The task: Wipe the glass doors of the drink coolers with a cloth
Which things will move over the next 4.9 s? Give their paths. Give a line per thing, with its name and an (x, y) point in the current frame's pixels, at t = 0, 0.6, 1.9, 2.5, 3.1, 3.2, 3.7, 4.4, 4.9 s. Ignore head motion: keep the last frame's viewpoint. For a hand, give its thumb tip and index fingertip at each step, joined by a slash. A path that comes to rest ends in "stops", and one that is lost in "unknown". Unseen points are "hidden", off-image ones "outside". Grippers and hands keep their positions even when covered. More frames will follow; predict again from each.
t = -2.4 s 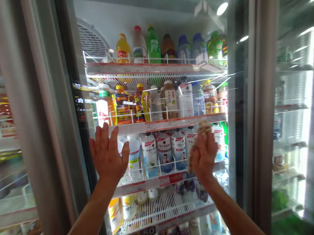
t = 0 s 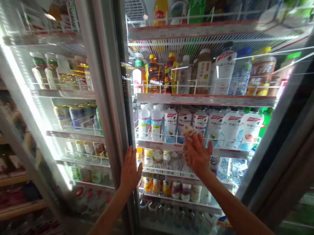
beige patterned cloth: (189, 138) (223, 146) (237, 152) (252, 150) (193, 132) (189, 128) (174, 129) (133, 115) (131, 108)
left hand: (140, 162)/(136, 149) (145, 159)/(139, 147) (175, 155)/(174, 143) (171, 156)/(173, 145) (212, 149)/(211, 135) (202, 142)/(203, 130) (179, 143)/(181, 131) (149, 121)/(138, 109) (148, 116)/(139, 105)
right hand: (187, 150)/(182, 141) (211, 152)/(214, 141) (229, 158)/(235, 146) (243, 153)/(248, 141) (224, 147)/(236, 134) (228, 142)/(239, 130) (228, 144)/(235, 132) stops

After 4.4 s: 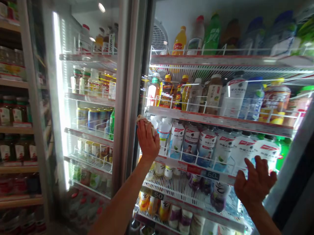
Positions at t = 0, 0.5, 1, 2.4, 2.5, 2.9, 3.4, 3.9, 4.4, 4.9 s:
beige patterned cloth: (145, 125) (144, 120) (149, 115) (148, 107) (158, 109) (157, 112) (150, 111) (179, 118) (208, 125) (241, 132)
left hand: (158, 133)/(151, 121) (158, 128)/(151, 117) (161, 124)/(156, 111) (161, 117)/(158, 105) (170, 121)/(167, 109) (168, 123)/(166, 110) (162, 120)/(158, 107) (184, 129)/(186, 117) (214, 145)/(216, 123) (177, 131)/(177, 117)
right hand: (238, 171)/(247, 160) (238, 171)/(246, 159) (239, 160)/(247, 147) (241, 160)/(246, 148) (241, 160)/(245, 148) (241, 160)/(247, 147) (241, 160)/(246, 147) (242, 161)/(245, 147) (225, 156)/(232, 143) (243, 142)/(251, 129)

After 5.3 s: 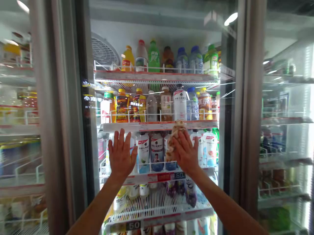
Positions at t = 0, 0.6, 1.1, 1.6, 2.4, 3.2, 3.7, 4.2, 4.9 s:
beige patterned cloth: (176, 138) (192, 129) (184, 127) (161, 131) (217, 117) (153, 123) (153, 116) (144, 107) (98, 101)
right hand: (177, 147)/(173, 136) (188, 140)/(187, 131) (181, 140)/(180, 129) (164, 146)/(158, 137) (209, 125)/(218, 112) (158, 136)/(152, 126) (158, 129)/(152, 118) (146, 125)/(139, 114) (106, 118)/(91, 108)

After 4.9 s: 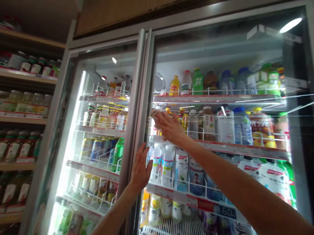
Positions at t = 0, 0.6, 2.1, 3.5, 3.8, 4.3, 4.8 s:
beige patterned cloth: (158, 117) (206, 103) (299, 141) (272, 187) (211, 186) (208, 189) (207, 188)
left hand: (150, 160)/(148, 147) (163, 144)/(160, 132) unknown
right hand: (162, 130)/(153, 122) (199, 117)/(197, 107) (280, 150)/(284, 136) (257, 194)/(259, 180) (213, 200)/(207, 186) (211, 206)/(206, 190) (210, 207)/(205, 191)

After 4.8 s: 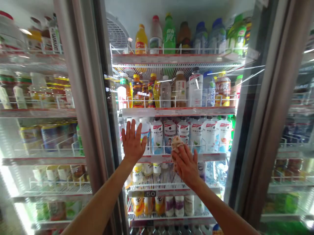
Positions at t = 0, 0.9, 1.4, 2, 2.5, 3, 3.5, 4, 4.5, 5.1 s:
beige patterned cloth: (177, 148) (194, 140) (193, 133) (151, 151) (130, 172) (143, 179) (174, 176) (204, 165) (227, 154) (220, 137)
left hand: (145, 136)/(142, 124) (145, 136)/(142, 124) (145, 136)/(142, 124) (138, 154)/(138, 142) (120, 174)/(119, 161) (129, 176)/(129, 163) (143, 169)/(145, 156) (154, 166)/(154, 153) (170, 167)/(172, 154) (232, 160)/(233, 143)
right hand: (178, 160)/(175, 150) (189, 151)/(189, 139) (187, 145)/(188, 134) (160, 161)/(153, 155) (137, 180)/(128, 176) (151, 185)/(141, 182) (183, 182)/(175, 178) (210, 172)/(203, 167) (229, 163)/(224, 157) (220, 155)/(219, 144)

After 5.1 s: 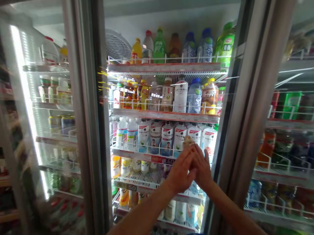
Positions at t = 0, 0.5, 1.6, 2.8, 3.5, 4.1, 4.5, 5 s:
beige patterned cloth: (189, 145) (159, 138) (119, 130) (106, 116) (130, 108) (157, 111) (138, 99) (119, 96)
left hand: (192, 168)/(193, 151) (162, 147)/(165, 137) (124, 140)/(125, 130) (114, 121)/(112, 112) (136, 118)/(136, 105) (159, 122)/(162, 111) (144, 109)/(143, 96) (125, 102)/(122, 91)
right hand: (190, 163)/(188, 151) (211, 160)/(219, 149) (194, 154)/(202, 143) (192, 151)/(200, 140) (187, 138)/(192, 126) (187, 133)/(190, 121) stops

